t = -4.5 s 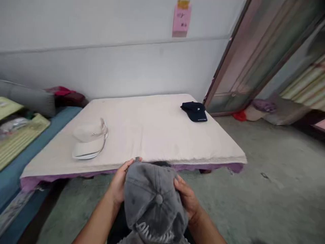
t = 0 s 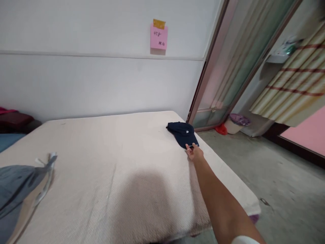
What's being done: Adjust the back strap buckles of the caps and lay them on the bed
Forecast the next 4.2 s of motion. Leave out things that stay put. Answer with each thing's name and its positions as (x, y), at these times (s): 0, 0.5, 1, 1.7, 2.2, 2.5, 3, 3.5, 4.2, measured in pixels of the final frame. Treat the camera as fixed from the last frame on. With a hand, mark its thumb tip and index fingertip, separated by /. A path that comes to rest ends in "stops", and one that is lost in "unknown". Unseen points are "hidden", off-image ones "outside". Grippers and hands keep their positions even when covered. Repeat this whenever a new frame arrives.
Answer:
navy baseball cap: hidden (142, 180) outside hidden hidden hidden hidden hidden hidden

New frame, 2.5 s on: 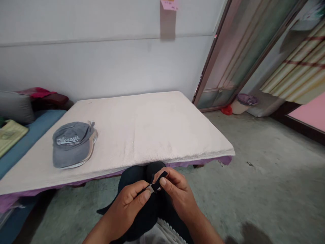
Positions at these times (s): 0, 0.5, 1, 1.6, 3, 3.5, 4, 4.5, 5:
navy baseball cap: (144, 216) (140, 220) (145, 207) (136, 194) hidden hidden (72, 141) stops
left hand: (151, 190)/(152, 202) (146, 194)/(150, 206) (128, 163)/(133, 169) unknown
right hand: (162, 177)/(157, 184) (154, 186)/(156, 191) (179, 183)/(161, 187) (154, 164)/(148, 164) unknown

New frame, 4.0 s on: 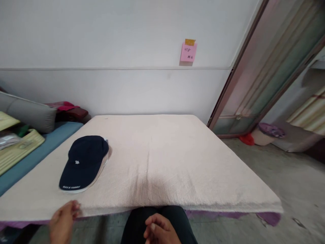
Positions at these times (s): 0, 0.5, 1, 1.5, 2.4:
left hand: (82, 203)/(83, 203) (169, 237)/outside outside (118, 183)/(134, 196) (86, 193)/(154, 230)
right hand: (149, 223)/(147, 224) (181, 203)/(180, 204) (182, 210)/(180, 209) (184, 171)/(172, 180) outside/(227, 212)

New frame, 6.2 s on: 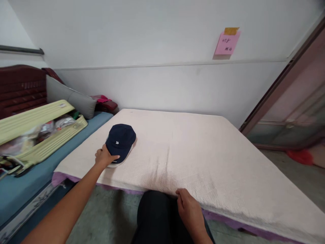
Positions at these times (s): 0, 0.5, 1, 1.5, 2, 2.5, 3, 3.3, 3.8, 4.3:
navy baseball cap: (120, 142) (124, 141) (181, 173) outside outside outside outside outside outside outside
left hand: (118, 154)/(104, 145) (116, 143)/(115, 141) (154, 178)/(155, 169) (161, 202)/(169, 200) (172, 231)/(174, 223) (182, 240)/(185, 240) outside outside outside (176, 241)/(175, 233)
right hand: (181, 196)/(176, 195) (182, 196)/(176, 195) (209, 188)/(191, 185) outside/(220, 243) (217, 229)/(206, 218) outside outside outside outside outside

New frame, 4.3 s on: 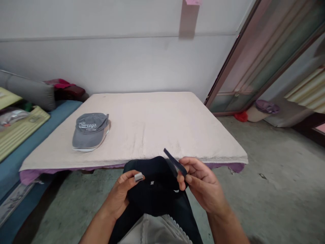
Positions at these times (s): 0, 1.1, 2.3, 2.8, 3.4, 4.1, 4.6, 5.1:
right hand: (184, 175)/(180, 163) (160, 181)/(160, 190) (162, 180)/(163, 187) (163, 178)/(164, 185) (163, 178)/(163, 185) (162, 178)/(161, 183) (163, 177)/(162, 181) (161, 181)/(161, 185)

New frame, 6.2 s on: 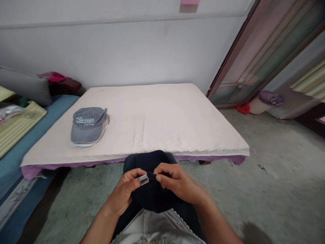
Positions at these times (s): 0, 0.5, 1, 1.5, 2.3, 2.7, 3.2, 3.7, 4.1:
left hand: (143, 179)/(146, 175) (144, 178)/(146, 175) (145, 178)/(147, 176) (145, 179)/(147, 177) (145, 184)/(148, 179) (146, 182)/(149, 180) stops

